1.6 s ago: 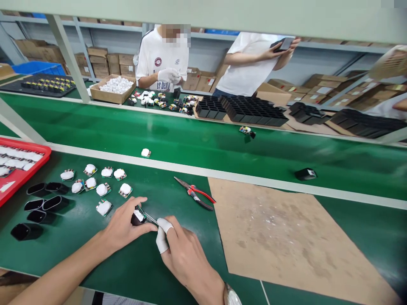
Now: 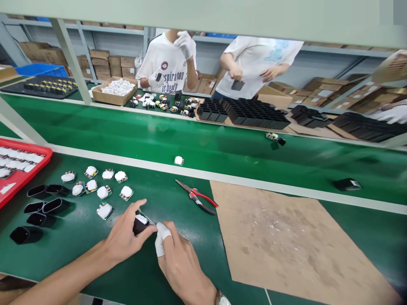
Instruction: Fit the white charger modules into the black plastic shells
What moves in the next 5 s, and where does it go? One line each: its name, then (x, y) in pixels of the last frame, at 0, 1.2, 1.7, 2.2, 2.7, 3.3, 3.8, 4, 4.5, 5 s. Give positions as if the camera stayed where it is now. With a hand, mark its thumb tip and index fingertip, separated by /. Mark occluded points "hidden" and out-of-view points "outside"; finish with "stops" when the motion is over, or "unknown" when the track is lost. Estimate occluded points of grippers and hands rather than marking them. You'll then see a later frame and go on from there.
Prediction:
black plastic shell: (140, 226) hidden hidden (136, 219) (136, 219) (140, 223) (144, 215) (145, 220) (147, 234) (147, 229)
white charger module: (142, 219) (165, 218) stops
metal tweezers: (150, 220) (186, 219) (184, 218) (178, 244) (182, 256) (198, 224) (183, 208) (183, 207) (182, 204) (181, 201)
white charger module: (179, 160) (166, 177) (155, 191) (155, 191) (155, 191) (155, 191) (155, 191) (155, 191) (137, 184) (137, 184)
left hand: (151, 223)/(145, 201) (143, 217)/(151, 204) (153, 224)/(159, 217) (176, 249)/(178, 240) (175, 254)/(179, 248) (152, 219)/(149, 221) (148, 221)/(155, 206) (148, 226)/(155, 209) (153, 247)/(158, 221) (151, 235)/(158, 218)
right hand: (168, 237)/(157, 236) (168, 179)/(164, 174) (191, 221)/(186, 217) (189, 258)/(178, 242) (204, 267)/(187, 262) (207, 233)/(198, 227) (182, 210)/(180, 201) (170, 202)/(164, 189) (144, 186)/(138, 177) (201, 211)/(185, 205)

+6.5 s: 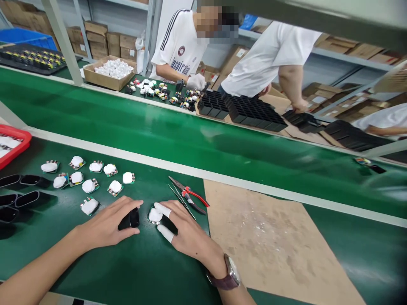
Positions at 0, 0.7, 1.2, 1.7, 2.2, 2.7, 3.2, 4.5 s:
white charger module: (155, 215) (154, 222) (143, 226) (141, 225) (141, 223) (141, 219) hidden (143, 218)
metal tweezers: (182, 202) (182, 202) (182, 202) (182, 202) (182, 202) (182, 202) (182, 202) (154, 220)
left hand: (135, 228)/(143, 203) (134, 228)/(142, 200) (134, 227)/(141, 201) (133, 226)/(141, 201) (136, 225)/(141, 200) (134, 229)/(144, 201) (134, 223)/(137, 226) (135, 227)/(138, 214)
right hand: (164, 223)/(153, 204) (160, 227)/(155, 215) (154, 232)/(144, 215) (150, 230)/(139, 212) (151, 230)/(142, 214) (151, 231)/(141, 225) (151, 228)/(139, 218) (169, 225)/(160, 221)

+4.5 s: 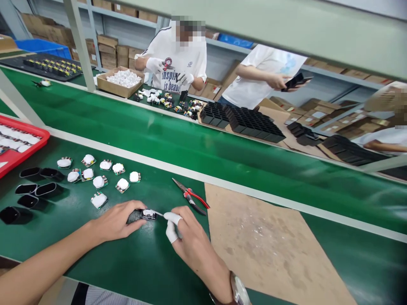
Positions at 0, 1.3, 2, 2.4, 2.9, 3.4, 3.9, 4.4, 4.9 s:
black plastic shell: (139, 216) (140, 217) (139, 217) (141, 216) (142, 216) (150, 216) stops
metal tweezers: (159, 214) (154, 214) (154, 215) (158, 214) (156, 219) (154, 232) (155, 247) (160, 247) (165, 244)
left hand: (141, 221)/(144, 209) (141, 222)/(145, 207) (142, 222)/(145, 205) (143, 222)/(146, 206) (144, 224)/(148, 207) (142, 225)/(151, 224) (136, 237)/(144, 236) (134, 237)/(143, 235) (138, 240)/(145, 238)
right hand: (173, 220)/(165, 215) (170, 222)/(165, 231) (167, 221)/(161, 226) (175, 224)/(167, 227) (178, 233)/(166, 229) (166, 235)/(153, 223) (167, 252)/(153, 239) (170, 251)/(159, 240) (173, 248)/(163, 237)

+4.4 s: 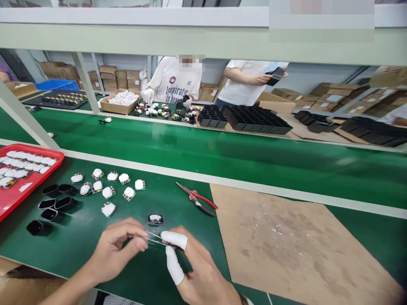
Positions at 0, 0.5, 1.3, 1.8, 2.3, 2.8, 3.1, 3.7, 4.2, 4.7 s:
metal tweezers: (162, 241) (165, 239) (160, 246) (157, 248) (156, 252) (152, 249) (151, 247) (162, 225) (162, 220) (162, 224)
left hand: (140, 236)/(147, 234) (143, 238)/(148, 236) (144, 240)/(152, 240) (146, 246)/(156, 251) (146, 247)/(157, 261) (154, 253)/(154, 245) (155, 251)/(153, 246) (147, 235)/(149, 204) (149, 225)/(153, 213) (154, 232)/(156, 212)
right hand: (174, 248)/(161, 237) (176, 246)/(165, 234) (170, 253)/(162, 241) (162, 254)/(155, 260) (155, 264)/(156, 268) (168, 263)/(155, 264) (174, 262)/(157, 262) (182, 235)/(170, 232) (180, 227)/(172, 232) (181, 233)/(174, 240)

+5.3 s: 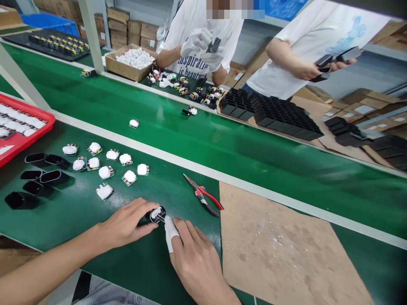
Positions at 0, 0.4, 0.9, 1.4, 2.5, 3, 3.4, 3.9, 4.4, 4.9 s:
black plastic shell: (155, 216) (155, 216) (153, 216) (159, 217) (153, 133) stops
white charger module: (156, 213) (157, 214) (157, 214) (162, 214) (153, 130) stops
metal tweezers: (162, 219) (162, 221) (163, 219) (179, 209) (192, 208) hidden hidden hidden hidden (211, 237)
white charger module: (134, 123) (134, 123) (134, 123) (134, 123) (134, 123) (147, 155) (155, 173) (162, 190) (162, 191) (161, 197)
black plastic shell: (53, 177) (53, 177) (53, 177) (53, 177) (53, 177) (53, 177) (53, 177) (31, 182) (102, 189) (140, 195)
left hand: (154, 223)/(159, 208) (153, 223)/(158, 206) (152, 222)/(156, 209) (153, 222)/(162, 215) (140, 126)/(135, 118) outside (12, 149)/(7, 151) (41, 179)/(40, 172) (95, 200)/(97, 197) (147, 212)/(148, 184)
right hand: (179, 234)/(171, 236) (181, 236)/(173, 242) (181, 234)/(172, 240) (194, 221)/(185, 212) (207, 208)/(204, 194) unknown

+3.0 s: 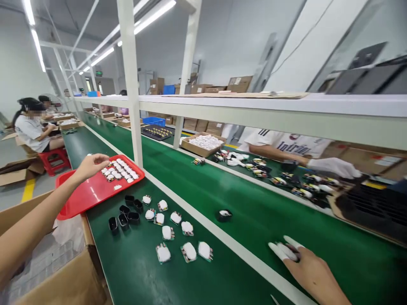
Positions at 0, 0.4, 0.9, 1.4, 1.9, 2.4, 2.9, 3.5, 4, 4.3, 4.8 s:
white charger module: (225, 240) (229, 264) (235, 296) (234, 300) outside outside outside outside outside outside outside
black plastic shell: (133, 218) (133, 218) (125, 212) (166, 247) (199, 284) (197, 292) (196, 293) (203, 303) outside outside outside
left hand: (113, 162)/(110, 161) (125, 186)/(120, 185) (134, 214)/(133, 208) (165, 255)/(165, 253) outside/(214, 274) outside/(212, 278) outside/(215, 279) outside/(220, 287) outside/(220, 288) outside/(221, 292) outside/(221, 294)

